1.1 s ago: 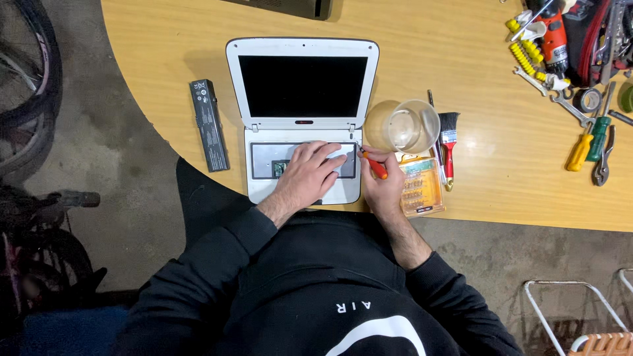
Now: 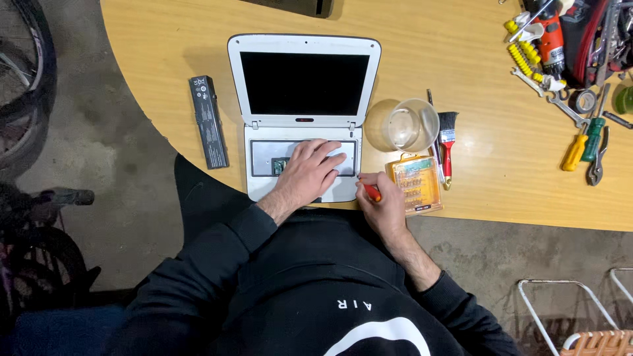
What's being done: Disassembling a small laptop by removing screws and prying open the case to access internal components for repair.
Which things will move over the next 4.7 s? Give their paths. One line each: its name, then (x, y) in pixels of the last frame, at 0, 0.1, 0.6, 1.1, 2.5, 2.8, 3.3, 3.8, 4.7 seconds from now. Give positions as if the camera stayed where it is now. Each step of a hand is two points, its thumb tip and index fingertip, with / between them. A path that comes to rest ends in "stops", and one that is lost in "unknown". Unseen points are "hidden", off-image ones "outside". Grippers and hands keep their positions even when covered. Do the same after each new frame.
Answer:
orange-red precision screwdriver: (370, 190) (369, 191) (370, 167) (370, 167) (372, 189) (386, 180) (390, 179) (388, 183) (402, 178)
gray metal laptop cover plate: (303, 158) (303, 158) (303, 158) (303, 158) (303, 158) (303, 158) (305, 158) (313, 147) (308, 174)
left hand: (335, 171)/(343, 157) (336, 170)/(344, 157) (336, 171)/(344, 157) (336, 171)/(343, 156) (335, 171)/(344, 157) (336, 172)/(345, 156) (337, 173)/(347, 157) (316, 156)/(333, 132) (248, 172)/(254, 167)
right hand: (358, 185)/(363, 184) (357, 185)/(361, 185) (360, 159)/(364, 159) (360, 157)/(363, 158) (360, 182)/(364, 182) (369, 175)/(376, 176) (377, 174)/(382, 174) (388, 173)/(379, 178) (371, 173)/(390, 184)

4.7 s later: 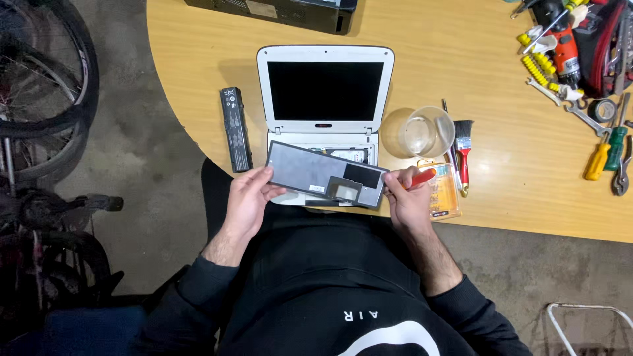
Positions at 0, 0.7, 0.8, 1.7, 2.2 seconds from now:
orange-red precision screwdriver: (417, 180) (418, 180) (415, 181) (384, 196) (370, 189)
gray metal laptop cover plate: (326, 175) (331, 179) (327, 180) (293, 198) (171, 93)
left hand: (270, 171)/(276, 167) (278, 180)/(282, 172) (274, 175)/(280, 172) (242, 208)/(253, 188) (159, 143)/(150, 132)
right hand: (387, 175)/(406, 186) (388, 172)/(406, 185) (385, 174)/(405, 186) (352, 187)/(376, 207) (349, 188)/(364, 204)

